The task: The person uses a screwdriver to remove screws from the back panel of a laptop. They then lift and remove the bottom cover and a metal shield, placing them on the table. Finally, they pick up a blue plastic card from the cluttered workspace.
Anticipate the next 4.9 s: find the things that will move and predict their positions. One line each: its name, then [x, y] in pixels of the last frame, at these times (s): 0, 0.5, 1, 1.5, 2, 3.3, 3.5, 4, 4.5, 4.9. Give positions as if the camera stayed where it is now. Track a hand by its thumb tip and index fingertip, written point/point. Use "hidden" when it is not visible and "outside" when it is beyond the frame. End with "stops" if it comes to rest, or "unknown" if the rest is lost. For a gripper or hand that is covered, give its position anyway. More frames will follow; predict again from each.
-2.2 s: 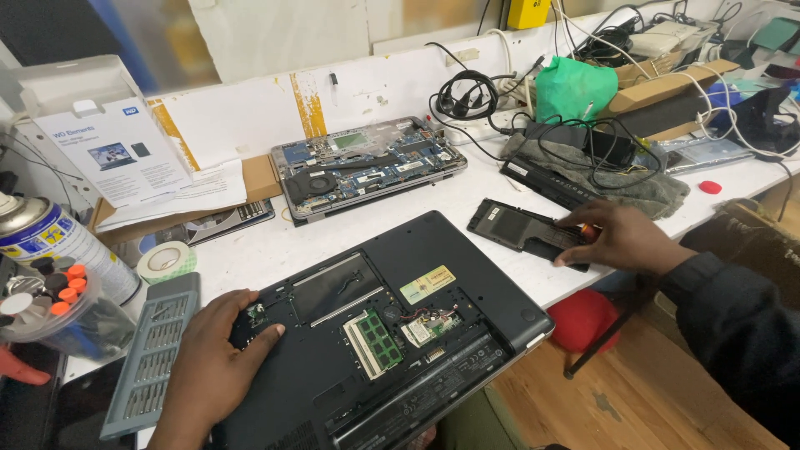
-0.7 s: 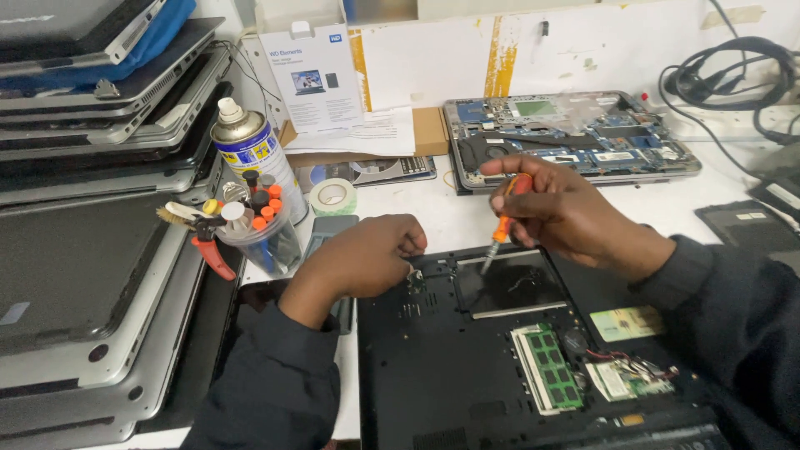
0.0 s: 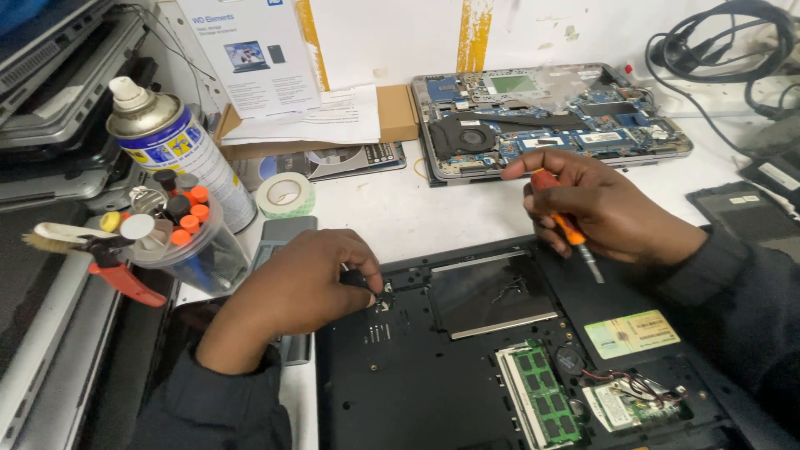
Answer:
orange and red screwdriver: [565, 225] [561, 240] [562, 241] [557, 243] stops
left hand: [365, 299]/[375, 295] [366, 300]/[377, 301] [361, 302]/[377, 298] [356, 296]/[374, 306] [360, 306]/[369, 309] [375, 313]/[369, 302] [376, 313]/[366, 300] [356, 283]/[354, 287] [373, 251]/[378, 266] [401, 253]/[389, 258]
right hand: [529, 202]/[506, 177] [523, 219]/[495, 210] [521, 223]/[494, 212] [514, 226]/[488, 217] stops

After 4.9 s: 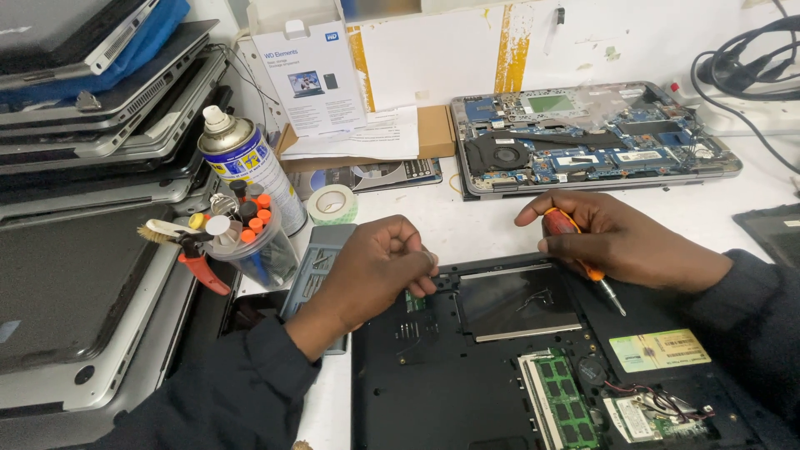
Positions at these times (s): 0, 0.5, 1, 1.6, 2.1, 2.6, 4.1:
left hand: [433, 259]/[422, 263] [400, 285]/[431, 275] [408, 280]/[420, 290] [420, 287]/[429, 291] [414, 289]/[433, 273] [405, 293]/[413, 309] [433, 291]/[447, 291]

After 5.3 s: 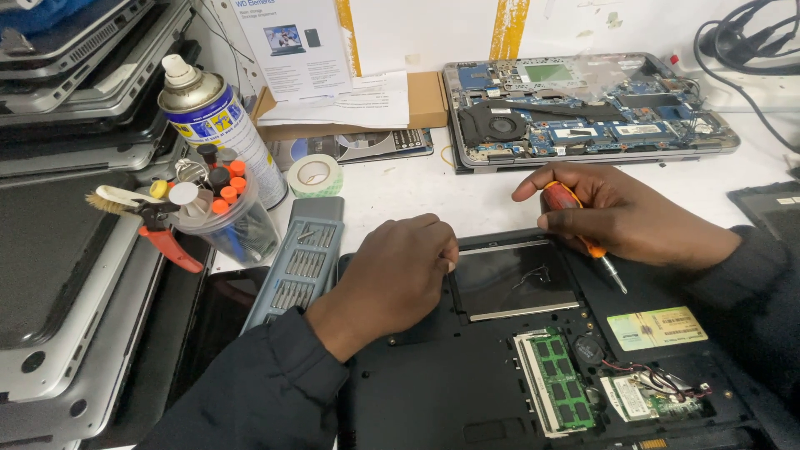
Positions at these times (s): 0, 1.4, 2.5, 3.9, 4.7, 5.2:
orange and red screwdriver: [588, 238] [590, 225] [590, 224] [603, 201] [596, 193] [618, 235]
hard drive in black and metal shield: [514, 279] [514, 279] [514, 279] [543, 278] [549, 271] [549, 266]
left hand: [433, 261]/[445, 269] [439, 260]/[442, 267] [450, 261]/[454, 262] [530, 278]/[519, 265] [528, 238]/[530, 243] [539, 230]/[530, 239]
right hand: [537, 217]/[512, 207] [544, 202]/[524, 186] [545, 199]/[524, 183] [573, 174]/[567, 152] [550, 209]/[547, 209] [556, 248]/[527, 236]

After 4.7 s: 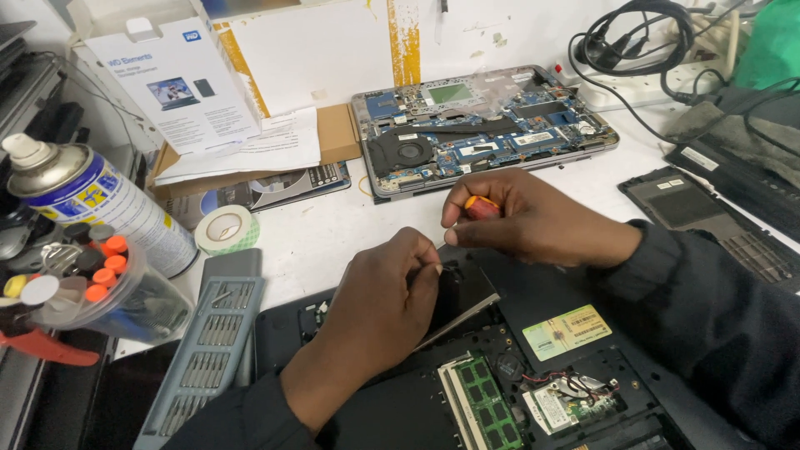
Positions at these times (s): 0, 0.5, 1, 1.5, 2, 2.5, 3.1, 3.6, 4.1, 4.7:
orange and red screwdriver: [488, 212] [513, 249] [564, 189] [799, 150] outside outside [552, 191] [526, 209] stops
hard drive in black and metal shield: [452, 297] [452, 293] [481, 219] [683, 127] [749, 208] [729, 225] [725, 222] stops
left hand: [434, 265]/[438, 270] [438, 259]/[433, 267] [352, 207]/[359, 205] [385, 241]/[368, 230] [390, 249]/[373, 231] [392, 246]/[375, 228] [377, 245]/[364, 228] [381, 270]/[368, 255] [380, 273]/[371, 257] [381, 274]/[373, 262]
right hand: [450, 233]/[447, 233] [461, 271]/[434, 263] [519, 193]/[479, 170] [753, 118]/[709, 85] outside outside/[791, 235] [526, 166]/[516, 141] [512, 187]/[498, 162] [507, 191]/[495, 163] [503, 194]/[495, 167]

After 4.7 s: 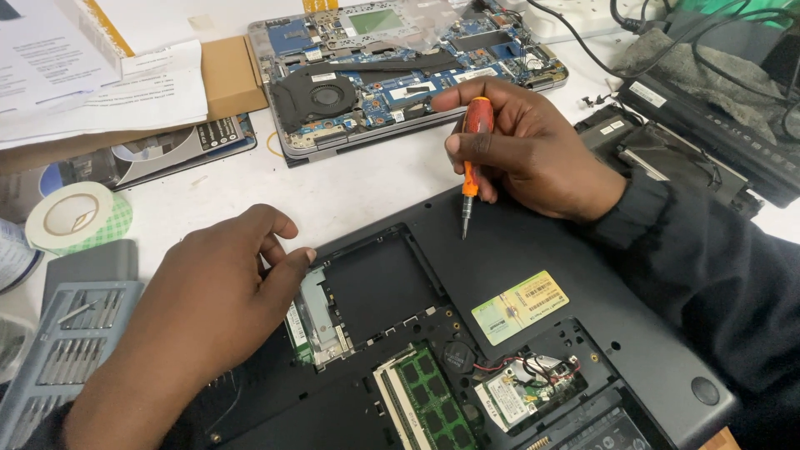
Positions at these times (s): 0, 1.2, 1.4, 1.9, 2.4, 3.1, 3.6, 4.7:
orange and red screwdriver: [472, 167] [497, 260] [502, 267] [503, 314] [495, 344] [483, 390] [523, 376] [521, 371]
left hand: [303, 257]/[293, 241] [314, 247]/[295, 232] [314, 247]/[295, 230] [314, 245]/[298, 228] [314, 243]/[297, 227] [374, 271]/[391, 211] [482, 345]/[512, 220] [524, 360]/[521, 258]
right hand: [447, 144]/[435, 109] [497, 271]/[467, 185] [502, 291]/[479, 205] [529, 344]/[480, 294] [594, 332]/[533, 391] [532, 373]/[454, 402] [529, 351]/[460, 363] [529, 345]/[485, 343]

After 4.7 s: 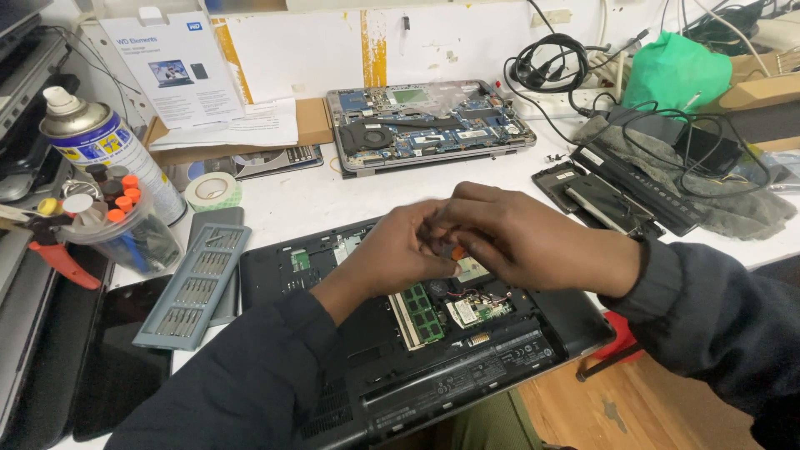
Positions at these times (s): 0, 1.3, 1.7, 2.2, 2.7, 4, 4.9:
orange and red screwdriver: [455, 250] [503, 232] [517, 229] [523, 238] [630, 261] [583, 247] [582, 262]
left hand: [466, 270]/[472, 221] [442, 273]/[445, 271] [464, 274]/[461, 241] [447, 250]/[453, 244] [402, 250]/[404, 244] [335, 295]/[348, 297] [331, 303]/[342, 307]
right hand: [459, 236]/[440, 236] [508, 228]/[491, 220] [523, 221]/[512, 211] [534, 228]/[527, 210] [624, 222]/[616, 208] [546, 246]/[535, 243] [554, 264]/[551, 273]

